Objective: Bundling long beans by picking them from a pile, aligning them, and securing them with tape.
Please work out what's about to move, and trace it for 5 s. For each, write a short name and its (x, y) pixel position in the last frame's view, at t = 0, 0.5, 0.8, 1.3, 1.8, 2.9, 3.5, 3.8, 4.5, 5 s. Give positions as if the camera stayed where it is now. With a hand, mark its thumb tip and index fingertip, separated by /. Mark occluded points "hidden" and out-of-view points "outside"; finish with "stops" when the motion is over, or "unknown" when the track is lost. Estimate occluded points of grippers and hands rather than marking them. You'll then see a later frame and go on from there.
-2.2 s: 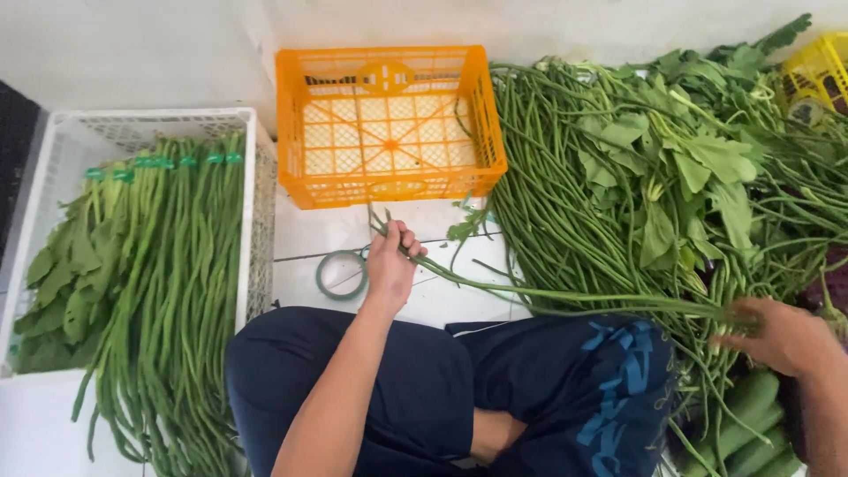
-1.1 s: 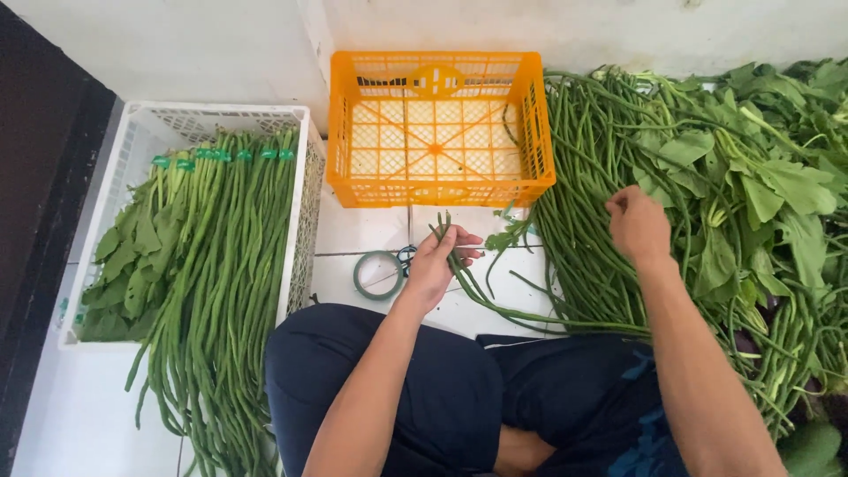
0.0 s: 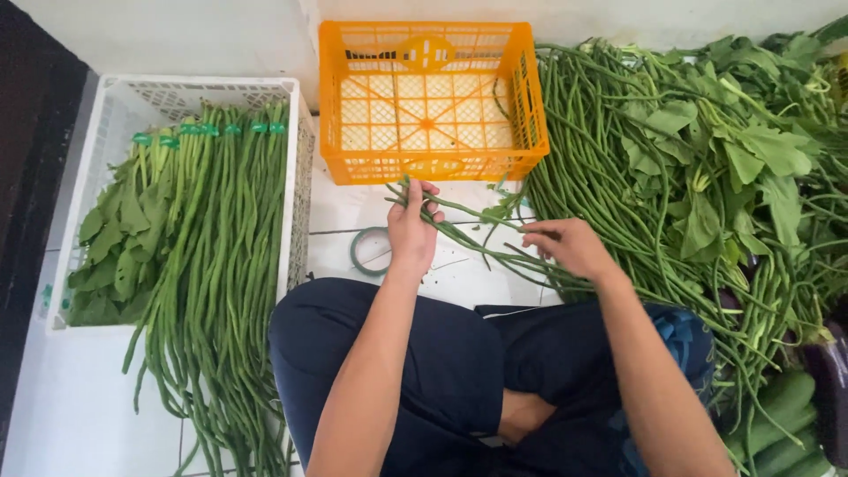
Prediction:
bunch of green long beans: (457, 233) (454, 235) (455, 235) (459, 243) (459, 250) (452, 248) (457, 247) (458, 244) (464, 261) (459, 261)
left hand: (412, 178)/(430, 187) (409, 180)/(428, 186) (406, 180)/(423, 189) (425, 184)/(439, 209) (468, 198)/(455, 224) (414, 180)/(438, 201) (422, 183)/(428, 211) (416, 181)/(435, 200) (453, 190)/(432, 221) (403, 183)/(418, 227)
right hand: (529, 242)/(522, 231) (585, 244)/(572, 241) (586, 269)/(573, 265) (480, 276)/(486, 234) (460, 257)/(462, 277) (461, 253)/(445, 240) (459, 255)/(458, 269) (457, 246)/(456, 265) (476, 293)/(497, 304) (486, 304)/(502, 309)

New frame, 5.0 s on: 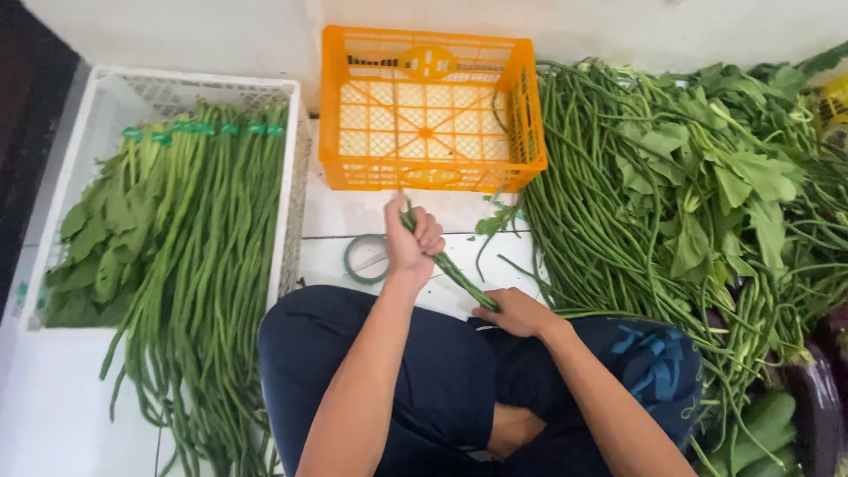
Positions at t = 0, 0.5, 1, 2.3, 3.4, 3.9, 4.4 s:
left hand: (399, 189)/(412, 234) (394, 195)/(406, 234) (436, 203)/(420, 225) (438, 195)/(450, 217) (414, 185)/(422, 225) (445, 196)/(454, 224) (446, 202)/(455, 221)
right hand: (476, 313)/(492, 319) (596, 187)/(600, 166) (626, 169)/(625, 168) (474, 301)/(491, 315) (633, 213)/(644, 213) (545, 226)/(528, 223) (486, 315)/(477, 309)

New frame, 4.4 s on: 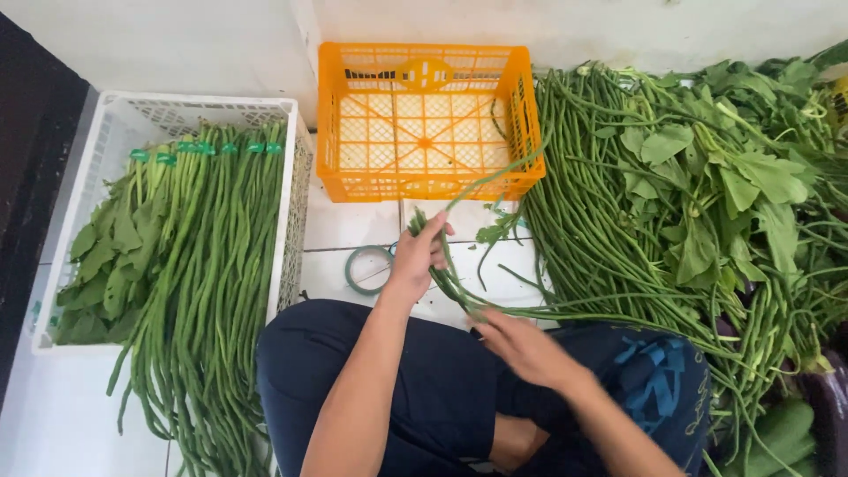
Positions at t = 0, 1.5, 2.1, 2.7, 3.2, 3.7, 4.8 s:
bunch of green long beans: (450, 288) (465, 291) (465, 280) (463, 282) (455, 263) (443, 278) (439, 278)
left hand: (442, 214)/(452, 233) (461, 222)/(479, 219) (462, 219)/(479, 210) (455, 218)/(477, 205) (436, 203)/(455, 228) (403, 202)/(417, 230) (411, 207)/(420, 233)
right hand: (483, 327)/(474, 320) (470, 259)/(468, 245) (464, 258)/(462, 251) (471, 253)/(468, 245) (437, 272)/(452, 257) (501, 288)/(499, 272) (589, 181)/(596, 177)

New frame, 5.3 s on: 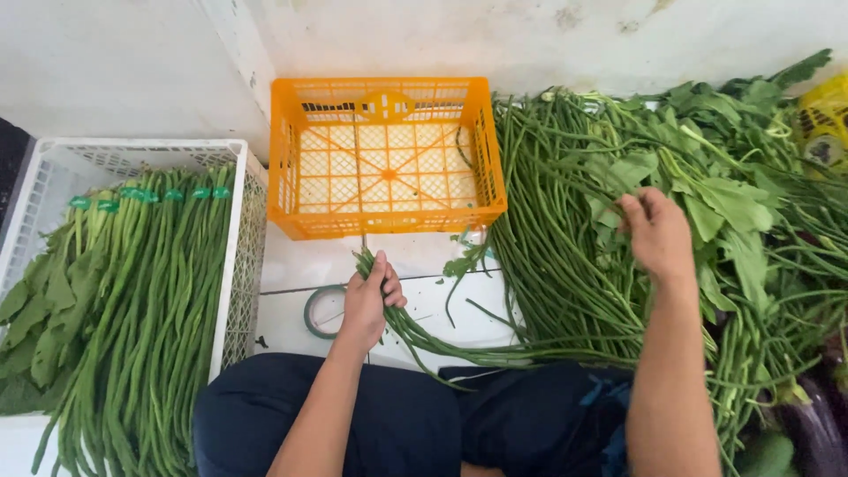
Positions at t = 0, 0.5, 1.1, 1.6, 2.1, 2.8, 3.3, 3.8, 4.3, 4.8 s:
bunch of green long beans: (409, 330) (406, 329) (413, 352) (410, 328) (405, 326) (413, 322) (416, 339) (408, 334) (397, 310) (415, 319)
left hand: (377, 251)/(388, 277) (375, 249)/(385, 274) (408, 266)/(422, 287) (352, 253)/(387, 250) (365, 249)/(383, 255) (353, 247)/(370, 272) (394, 257)/(399, 290) (369, 250)/(374, 284) (305, 240)/(325, 273) (330, 244)/(344, 277)

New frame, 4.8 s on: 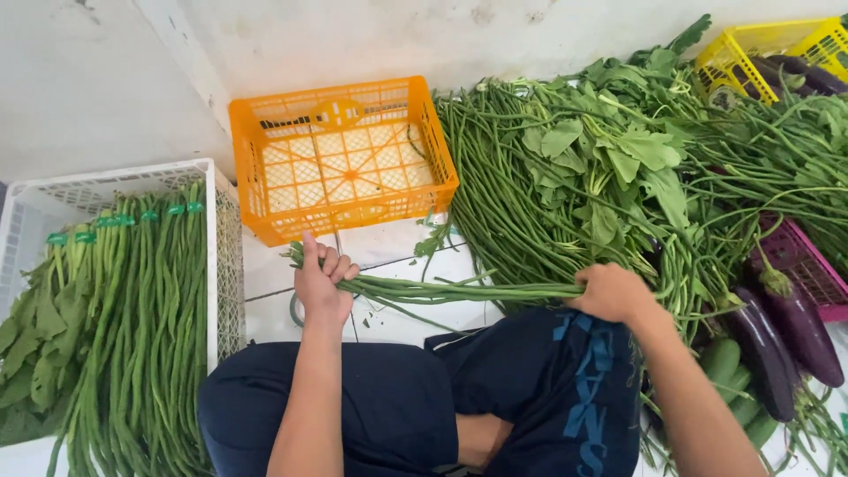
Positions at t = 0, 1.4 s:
right hand: (566, 298)/(592, 299) (680, 320)/(684, 302)

